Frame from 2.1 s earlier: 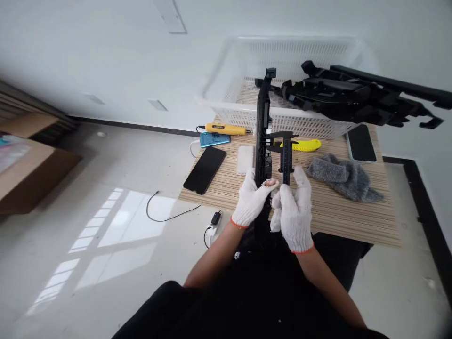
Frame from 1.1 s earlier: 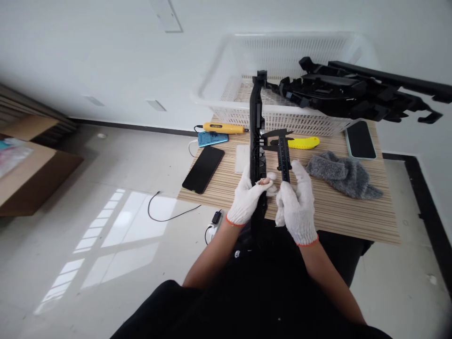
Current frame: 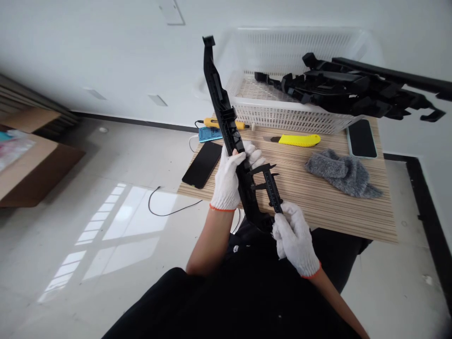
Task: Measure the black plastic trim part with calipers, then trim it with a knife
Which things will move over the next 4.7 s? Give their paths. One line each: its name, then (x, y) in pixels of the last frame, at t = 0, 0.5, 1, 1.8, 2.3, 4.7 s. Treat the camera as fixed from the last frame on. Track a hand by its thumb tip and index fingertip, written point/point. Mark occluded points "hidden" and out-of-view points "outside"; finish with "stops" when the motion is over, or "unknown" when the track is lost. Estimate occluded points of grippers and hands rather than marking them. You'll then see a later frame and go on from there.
black plastic trim part: (232, 139) (216, 130) outside (211, 97) (216, 93) (216, 93)
black calipers: (273, 191) (295, 183) (289, 174) (288, 170) (296, 180) (296, 180)
left hand: (248, 153)/(240, 147) (235, 147)/(226, 142) unknown
right hand: (277, 214)/(277, 210) (294, 206)/(294, 200) (293, 190)/(289, 192) (294, 180)/(291, 181) (330, 177)/(315, 166) (259, 215)/(254, 210)

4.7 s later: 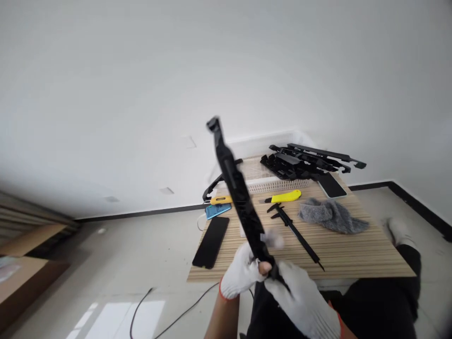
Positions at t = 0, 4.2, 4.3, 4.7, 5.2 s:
black plastic trim part: (244, 202) (238, 240) (243, 240) (255, 241) (249, 241)
black calipers: (295, 231) hidden hidden (273, 177) (260, 172)
left hand: (270, 254)/(272, 247) (238, 283)/(243, 285) (245, 282)/(251, 283) (258, 282)/(261, 288) (250, 284)/(255, 289)

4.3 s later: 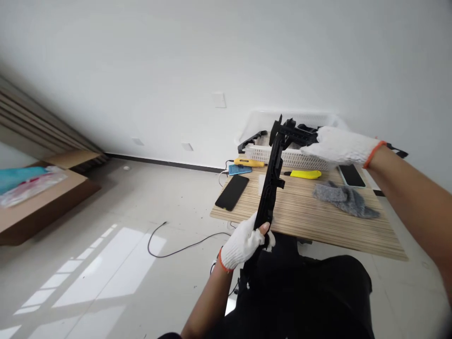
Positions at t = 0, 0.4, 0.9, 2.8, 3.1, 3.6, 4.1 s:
black plastic trim part: (268, 193) (276, 198) (270, 198) (273, 183) stops
black calipers: hidden (310, 147) (300, 138) hidden (304, 160) (295, 165) (296, 164)
left hand: (268, 221)/(268, 226) (275, 226)/(273, 233) (268, 226)/(268, 233) (273, 213)/(274, 216) (275, 212)/(275, 217) stops

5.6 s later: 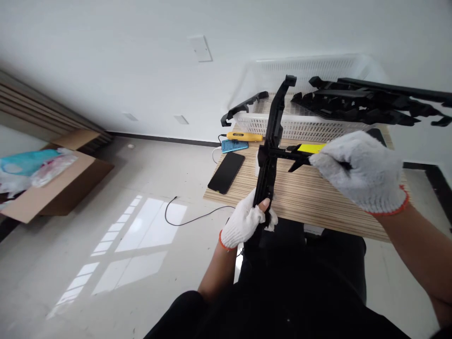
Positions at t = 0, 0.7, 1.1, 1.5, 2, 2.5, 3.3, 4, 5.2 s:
black plastic trim part: (268, 165) (271, 165) (270, 165) (269, 165) (269, 166) (263, 165) (269, 149) (272, 149) (276, 144)
black calipers: (298, 156) (289, 165) (287, 166) (286, 169) (287, 173) (332, 136) (300, 140) (292, 156) (295, 162)
left hand: (270, 197)/(270, 202) (273, 198)/(273, 201) (273, 198)/(272, 201) (271, 197)/(271, 201) (270, 198)/(270, 202) (269, 195)/(269, 197) (277, 207)/(277, 205) (276, 204)/(280, 201) (276, 189)/(280, 189)
right hand: (311, 156)/(318, 161) (296, 168)/(322, 174) (298, 169)/(306, 166) (300, 172)/(298, 165) (305, 175)/(299, 159) (318, 158)/(317, 150) (296, 151)/(311, 125) (305, 158)/(301, 143) (308, 166)/(305, 147)

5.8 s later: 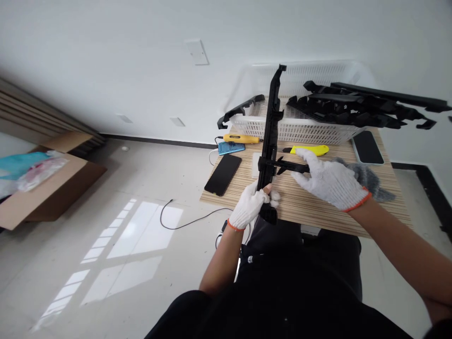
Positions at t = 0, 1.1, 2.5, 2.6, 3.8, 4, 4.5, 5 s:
black plastic trim part: (270, 141) (272, 142) (272, 133) (273, 132) (279, 127) (279, 124) (279, 123) (276, 139)
black calipers: (290, 166) (288, 166) (284, 172) (285, 171) (288, 173) (288, 171) (289, 172) (330, 176)
left hand: (273, 186)/(273, 184) (272, 187)/(269, 193) (270, 190)/(273, 183) (271, 190)/(273, 183) (279, 198)/(274, 177) (276, 192)/(275, 181) (278, 190)/(276, 178) (293, 191)/(291, 178)
right hand: (296, 169)/(301, 149) (300, 169)/(297, 156) (294, 175)/(293, 157) (296, 174)/(300, 168) (295, 176)/(306, 179) (298, 174)/(306, 176) (294, 173)/(304, 178) (345, 198)/(338, 189)

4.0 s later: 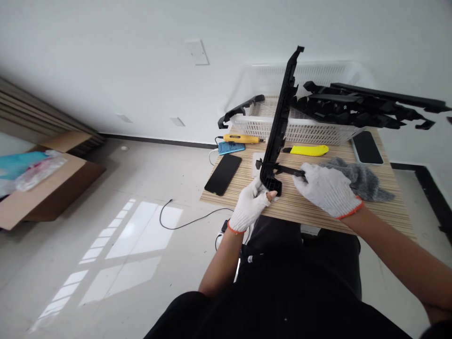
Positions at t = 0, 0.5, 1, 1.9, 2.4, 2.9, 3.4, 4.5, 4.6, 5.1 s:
black plastic trim part: (280, 124) (280, 123) (277, 139) (274, 127) (272, 111) (269, 109) hidden (272, 121) stops
black calipers: (288, 170) (289, 172) (330, 176) (312, 186) stops
yellow utility knife: (307, 150) (307, 150) (307, 150) (307, 150) (311, 154) (318, 199) (323, 192) (326, 195) (322, 197) (324, 199)
gray cloth: (360, 178) (360, 178) (360, 178) (331, 161) (341, 170) stops
left hand: (277, 191)/(275, 181) (279, 189)/(276, 178) (293, 191)/(292, 178) (285, 197)/(288, 181) (289, 186)/(279, 172) (276, 175)/(278, 171) unknown
right hand: (299, 174)/(306, 176) (295, 173)/(304, 178) (345, 197)/(338, 188) (328, 163)/(330, 151) (325, 159)/(320, 151) (314, 207)/(313, 200) (317, 201)/(317, 195) (318, 202)/(319, 198) stops

